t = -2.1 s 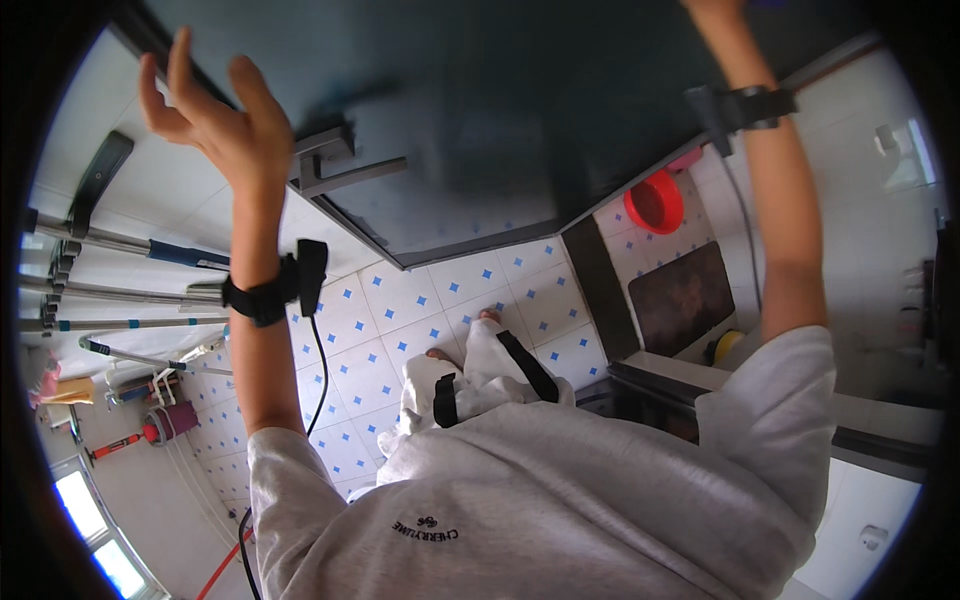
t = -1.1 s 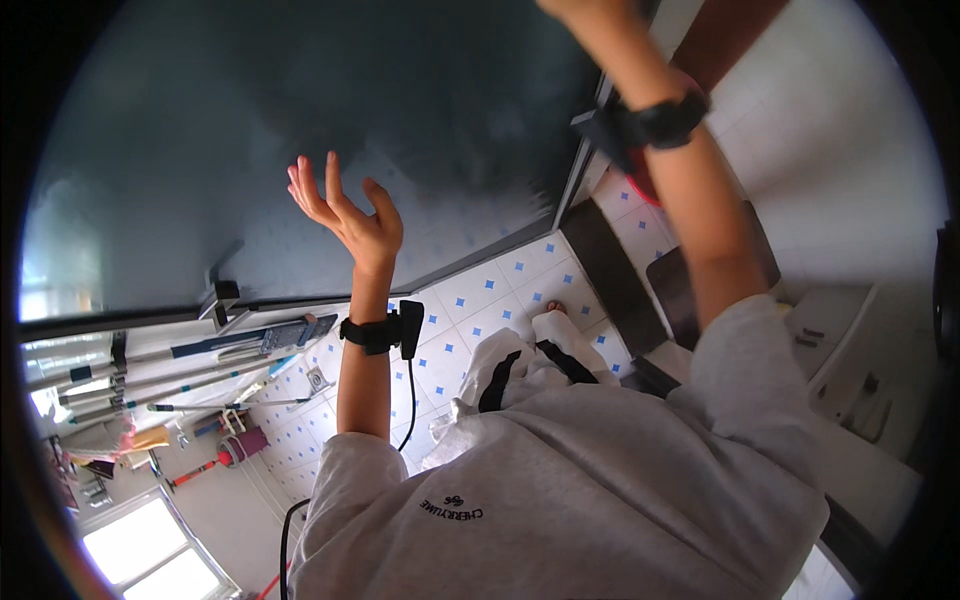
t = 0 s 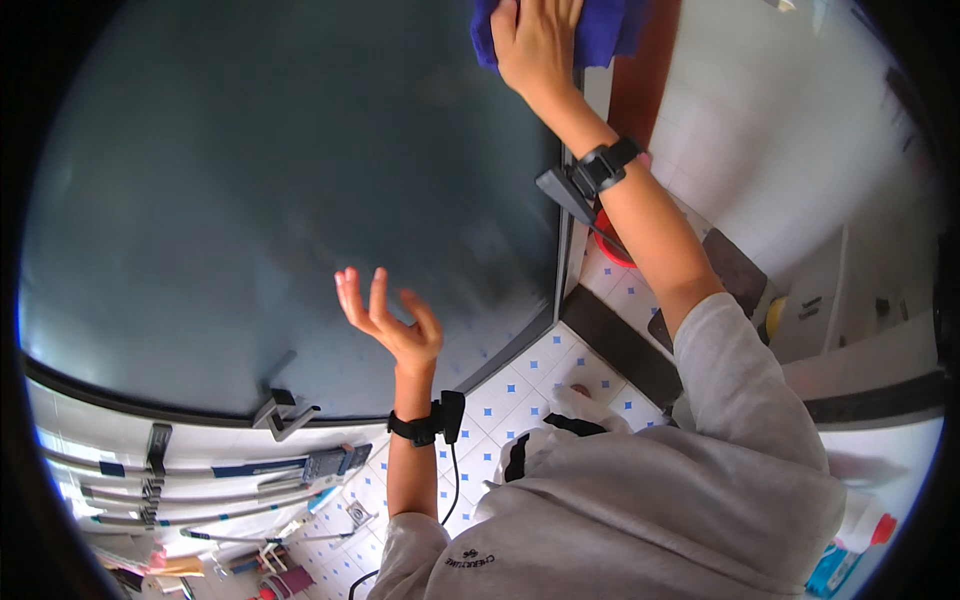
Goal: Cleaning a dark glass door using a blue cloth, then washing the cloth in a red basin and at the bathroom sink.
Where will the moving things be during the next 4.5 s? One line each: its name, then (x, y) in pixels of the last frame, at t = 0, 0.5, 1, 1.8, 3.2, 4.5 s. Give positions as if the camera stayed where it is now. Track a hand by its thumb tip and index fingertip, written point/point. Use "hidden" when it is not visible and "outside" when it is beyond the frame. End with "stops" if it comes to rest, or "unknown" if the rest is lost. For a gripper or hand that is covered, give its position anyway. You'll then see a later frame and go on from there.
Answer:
blue cloth: (597, 30) (555, 216) outside outside (565, 229) (554, 290)
left hand: (393, 286)/(369, 263) (499, 237)/(504, 207) (537, 159)/(516, 123) (571, 155)/(540, 114) unknown
right hand: outside (554, 200)/(570, 178) outside outside (579, 247)/(563, 224) (553, 275)/(538, 263)

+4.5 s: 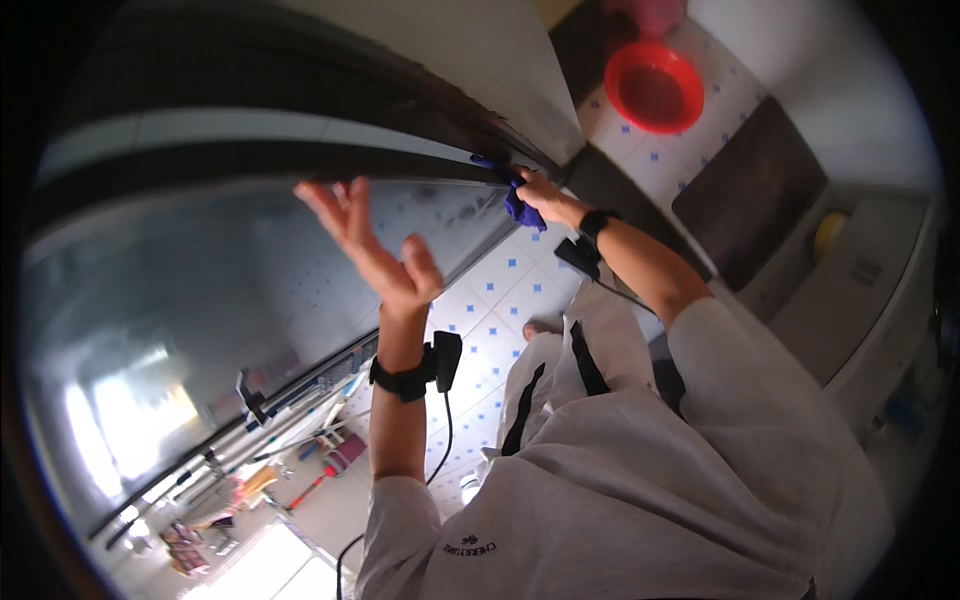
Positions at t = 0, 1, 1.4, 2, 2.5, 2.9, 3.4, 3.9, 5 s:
blue cloth: (522, 206) (359, 263) (313, 288) (252, 324) (269, 335) (308, 332) (513, 142) (330, 326) (188, 348)
left hand: (408, 238)/(359, 176) (268, 404)/(252, 404) (276, 393)/(262, 394) (276, 391)/(261, 392) (313, 398)/(295, 400) (346, 370)/(337, 370) (445, 227)/(460, 223) (340, 343)/(338, 343) (399, 280)/(410, 273)
right hand: (519, 186)/(500, 169) (336, 239)/(322, 261) unknown

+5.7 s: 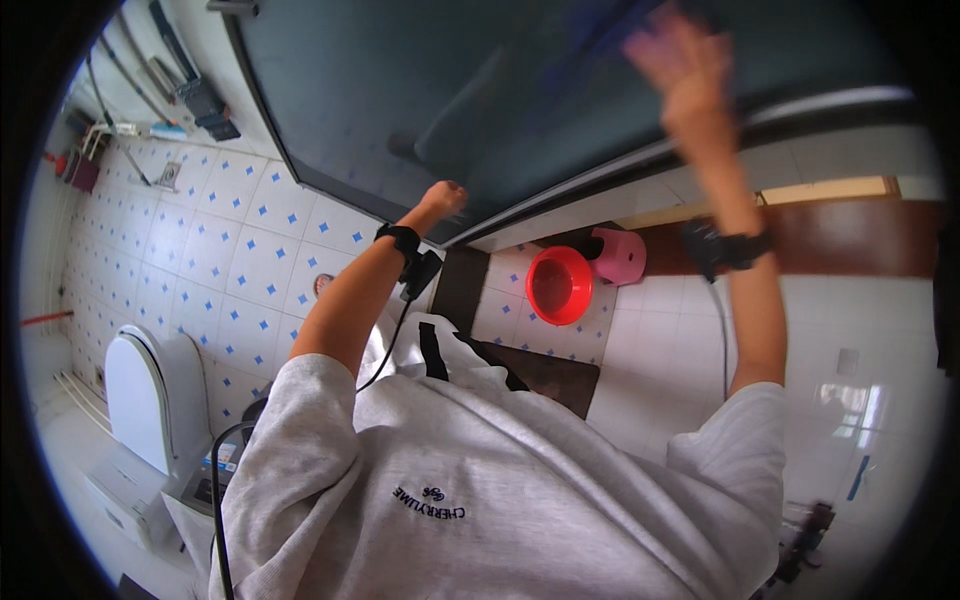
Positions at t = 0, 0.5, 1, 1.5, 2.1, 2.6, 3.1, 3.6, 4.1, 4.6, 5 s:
blue cloth: (622, 33) (512, 167) outside (293, 59) (515, 192) (558, 359) (598, 344) (597, 321) (560, 302) (548, 292) (536, 292)
left hand: (461, 186)/(460, 195) (457, 160)/(461, 165) (368, 122)/(378, 129) (304, 124)/(318, 125) (415, 157)/(424, 167) (545, 266)/(540, 273) (613, 334)/(599, 332) (601, 310)/(596, 316) (564, 290)/(551, 285) (536, 283)/(528, 272) (528, 291)/(527, 289)
right hand: (676, 72)/(643, 42) (524, 183)/(502, 166) outside (305, 70)/(285, 62) (512, 206)/(503, 181) (572, 353)/(573, 340) (613, 348)/(608, 334) (609, 328)/(596, 326) (571, 314)/(567, 322) (556, 306)/(563, 304) (543, 306)/(543, 292)

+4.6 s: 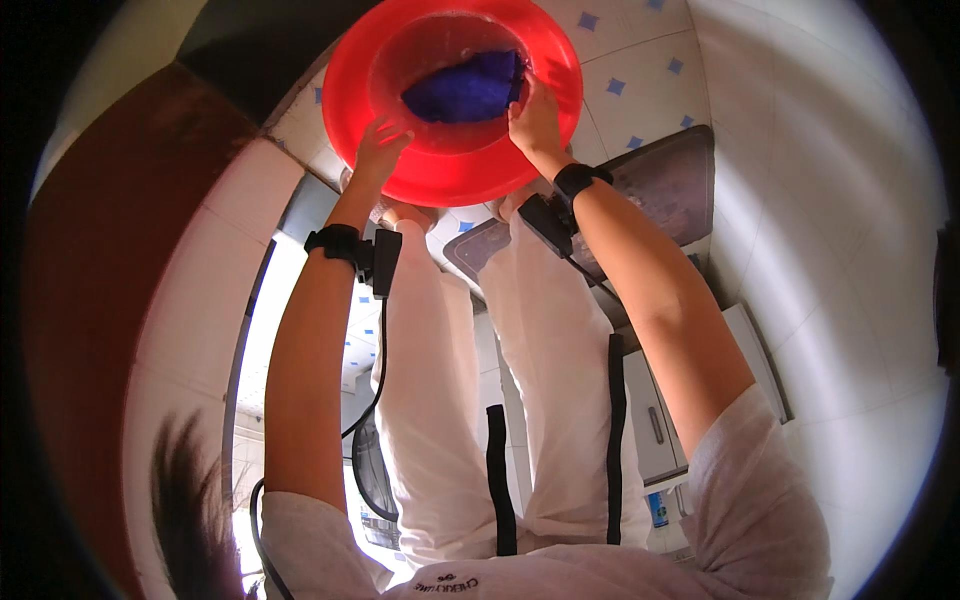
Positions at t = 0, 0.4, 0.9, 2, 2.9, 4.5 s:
blue cloth: (465, 88) (454, 93) (453, 136) (454, 117) (353, 136) (764, 549)
red plastic basin: (451, 93) (451, 93) (451, 93) (451, 93) (443, 94) (694, 526)
left hand: (409, 127)/(386, 110) (427, 128)/(429, 115) (416, 93)/(424, 97) (457, 90)/(462, 110) (322, 122)/(338, 117) (790, 552)/(784, 540)
right hand: (510, 96)/(528, 71) (495, 99)/(467, 79) (471, 175)/(459, 139) (482, 82)/(459, 94) (565, 77)/(554, 80) (660, 502)/(670, 496)

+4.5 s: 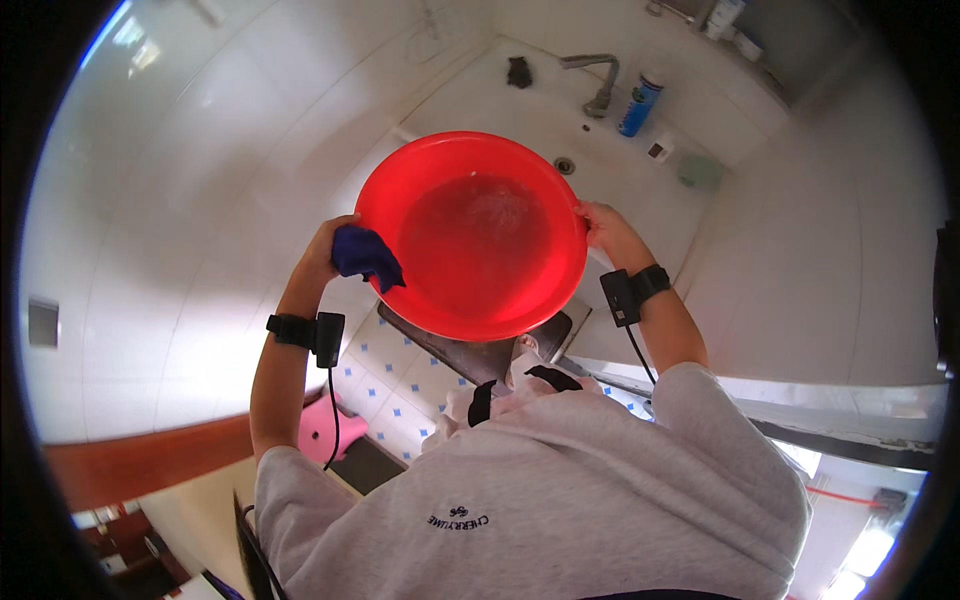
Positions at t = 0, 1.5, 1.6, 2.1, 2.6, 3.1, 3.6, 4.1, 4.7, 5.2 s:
blue cloth: (365, 255) (412, 110) (432, 108) (444, 113) (437, 130) (431, 140) (380, 183) (400, 244) (479, 164) (479, 170)
red plastic basin: (471, 235) (493, 187) (499, 177) (494, 120) (509, 134) (503, 137) (488, 155) (491, 161) (485, 180) (495, 175)
metal faucet handle: (594, 109) (594, 109) (594, 109) (582, 133) (549, 122) stops
left hand: (354, 208)/(364, 219) (419, 68)/(426, 85) (446, 70)/(448, 91) (474, 56)/(460, 75) (449, 75)/(444, 93) (438, 85)/(438, 102) (375, 123)/(387, 135) (386, 202)/(394, 218) (471, 136)/(478, 146) (470, 143)/(477, 154)
right hand: (565, 203)/(555, 197) (538, 261)/(528, 246) (525, 255)/(518, 244) (560, 160)/(564, 149) (494, 146)/(484, 146) (496, 138)/(482, 136) (545, 199)/(529, 193) (558, 140)/(558, 143) (550, 195)/(540, 189) (541, 206)/(530, 205)

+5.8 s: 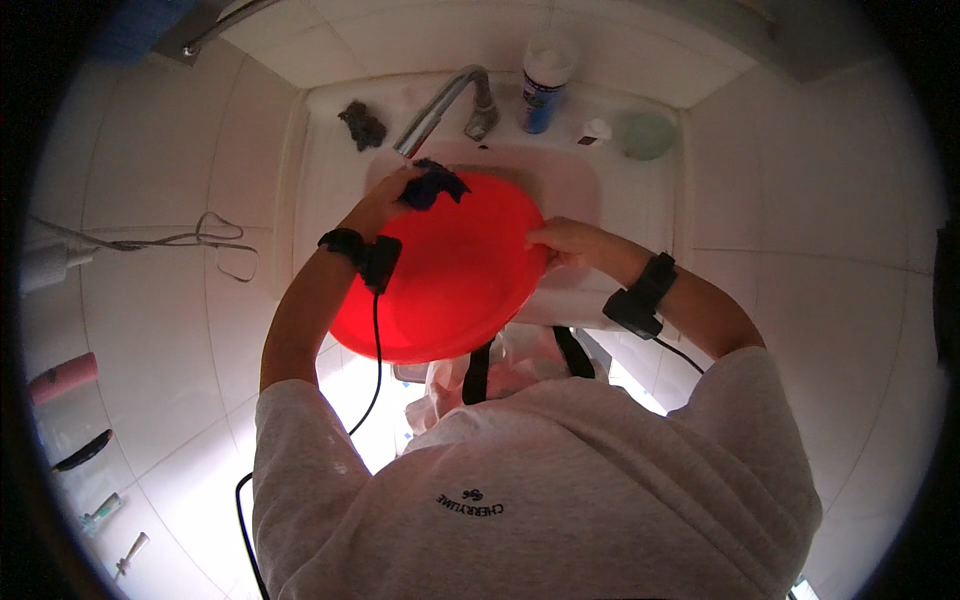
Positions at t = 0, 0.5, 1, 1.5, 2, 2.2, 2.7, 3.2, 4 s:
blue cloth: (432, 184) (423, 181) (432, 175) (407, 201) (444, 186) (466, 177) (441, 173) (424, 184) (569, 216)
red plastic basin: (439, 265) (469, 223) (441, 227) stops
left hand: (424, 163)/(426, 166) (418, 156)/(424, 155) (425, 167)/(435, 157) (408, 161)/(410, 167) (405, 172)/(408, 172) (409, 178)/(408, 160) (428, 157)/(430, 156) (412, 168)/(410, 167) (368, 192)/(364, 210)
right hand: (526, 237)/(520, 238) (550, 205)/(546, 205) (455, 141)/(436, 160) (411, 150)/(407, 166) (446, 153)/(447, 143) (447, 161)/(444, 154) (447, 149)/(441, 155) (408, 150)/(412, 165) (560, 192)/(553, 197)

